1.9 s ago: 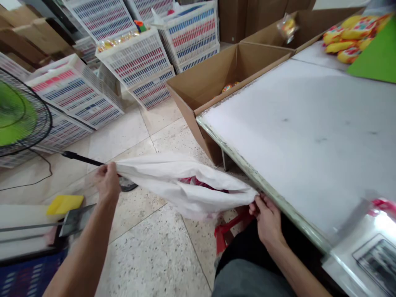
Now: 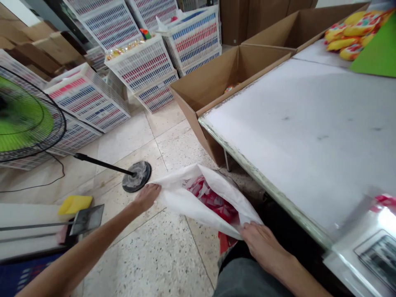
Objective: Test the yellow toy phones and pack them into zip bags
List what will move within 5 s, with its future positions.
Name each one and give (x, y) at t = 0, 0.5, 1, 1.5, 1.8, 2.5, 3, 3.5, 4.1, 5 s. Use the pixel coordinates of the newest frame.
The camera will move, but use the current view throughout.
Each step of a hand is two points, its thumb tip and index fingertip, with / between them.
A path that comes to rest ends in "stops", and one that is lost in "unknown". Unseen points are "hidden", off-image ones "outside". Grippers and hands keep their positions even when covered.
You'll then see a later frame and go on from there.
left hand: (155, 198)/(167, 188) (186, 222)/(186, 224) (213, 194)/(215, 191) (209, 155)/(206, 154) (222, 177)/(220, 171) (202, 255)/(206, 253) unknown
right hand: (248, 240)/(237, 234) (232, 222)/(230, 226) (241, 203)/(237, 193) (266, 203)/(263, 188) (264, 203)/(263, 188) (250, 189)/(250, 180) unknown

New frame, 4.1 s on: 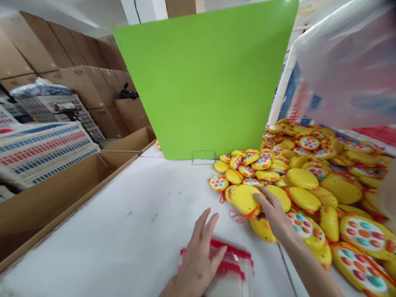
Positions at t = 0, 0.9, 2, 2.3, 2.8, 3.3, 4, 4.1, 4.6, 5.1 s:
yellow toy phone: (245, 199) (230, 230) (184, 190) stops
yellow toy phone: (231, 194) (231, 194) (232, 195) (218, 210) (218, 225) (216, 213) (188, 197) stops
yellow toy phone: (218, 182) (218, 182) (218, 182) (218, 182) (218, 182) (218, 182) (214, 184) (214, 186) (213, 203) (208, 215)
left hand: (217, 246)/(217, 218) (235, 236)/(229, 221) (200, 204)/(204, 206) (213, 204)/(215, 201) (217, 213)/(218, 207) (219, 219)/(216, 204) (198, 203)/(202, 206) (201, 205)/(204, 209) (200, 205)/(203, 208) (203, 207)/(207, 204)
right hand: (254, 193)/(252, 188) (238, 223)/(234, 221) (232, 202)/(234, 186) (218, 220)/(220, 199) (225, 220)/(224, 217) (226, 217)/(228, 211) (216, 191)/(212, 179) (217, 194)/(212, 183) (214, 211)/(213, 194) (212, 213)/(212, 207)

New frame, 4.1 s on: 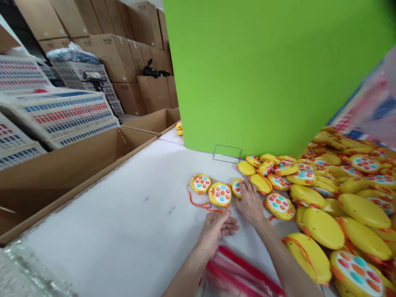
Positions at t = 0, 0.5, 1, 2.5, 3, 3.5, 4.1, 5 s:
yellow toy phone: (239, 188) (239, 209) (235, 224) (242, 222) (243, 228) (248, 219) (236, 228) (244, 225)
left hand: (229, 210)/(229, 214) (227, 210)/(227, 212) (235, 215)/(235, 211) (240, 227)/(236, 206) (243, 231)/(244, 217) (235, 217)/(231, 204) (242, 228)/(236, 209) (249, 238)/(240, 212)
right hand: (241, 199)/(237, 185) (239, 219)/(240, 199) (244, 225)/(240, 215) (247, 235)/(248, 218) (247, 234)/(245, 222) (263, 216)/(258, 212) (252, 225)/(246, 217) (257, 230)/(254, 220)

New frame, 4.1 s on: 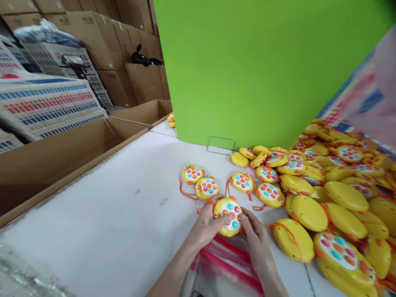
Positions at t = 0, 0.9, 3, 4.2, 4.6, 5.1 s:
yellow toy phone: (228, 216) (236, 213) outside (260, 258) (266, 255) (264, 256)
left hand: (233, 215)/(227, 198) (240, 224)/(232, 201) (258, 235)/(254, 231) (265, 255)/(255, 243) (274, 278)/(263, 238) (279, 292)/(266, 243)
right hand: (243, 212)/(238, 205) (247, 217)/(245, 207) outside (265, 275)/(267, 247) (280, 269)/(269, 251) (260, 284)/(276, 244)

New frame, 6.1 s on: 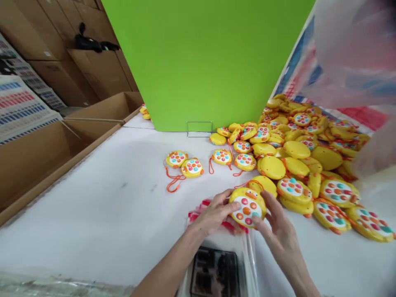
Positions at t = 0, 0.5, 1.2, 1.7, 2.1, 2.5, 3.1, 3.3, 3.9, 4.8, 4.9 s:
yellow toy phone: (247, 207) (248, 213) (243, 204) (242, 202) (194, 166) (176, 160) stops
yellow toy phone: (222, 157) (222, 157) (222, 157) (222, 157) (222, 157) (215, 158) (220, 186) (224, 193) (222, 189) (198, 170) (209, 173)
left hand: (243, 207)/(245, 194) (252, 226)/(248, 196) (244, 207)/(241, 190) (246, 212)/(240, 189) (192, 170)/(193, 167) (201, 175)/(205, 177) (219, 186)/(218, 176) (227, 194)/(224, 181) (222, 187)/(219, 177) (212, 182)/(214, 190) (213, 184)/(215, 189)
right hand: (252, 216)/(260, 193) (255, 210)/(251, 201) (250, 213)/(250, 197) (250, 206)/(250, 194) (229, 177)/(230, 168) (212, 166)/(216, 149) (227, 192)/(226, 181) (229, 188)/(227, 189) (230, 190)/(227, 185) (208, 140)/(210, 136) (209, 135)/(211, 134)

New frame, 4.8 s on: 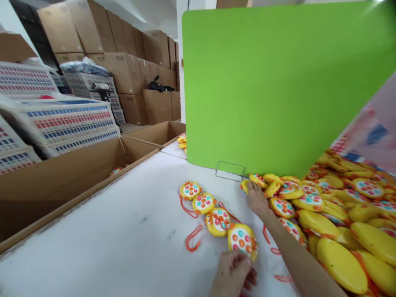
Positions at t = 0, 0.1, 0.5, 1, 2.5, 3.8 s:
yellow toy phone: (243, 241) (260, 254) stops
yellow toy phone: (247, 186) (247, 186) (255, 235) (276, 286) (227, 198) (227, 198)
yellow toy phone: (257, 180) (257, 180) (257, 180) (257, 180) (250, 257) (272, 276)
left hand: (252, 257)/(251, 266) (253, 259)/(251, 263) (240, 242)/(248, 240) (273, 278)/(271, 263) (238, 240)/(243, 242) (274, 288)/(264, 248)
right hand: (244, 186)/(246, 181) (246, 181)/(247, 179) (267, 236)/(262, 224) (286, 283)/(277, 261) (257, 271)/(243, 226) (287, 274)/(276, 255)

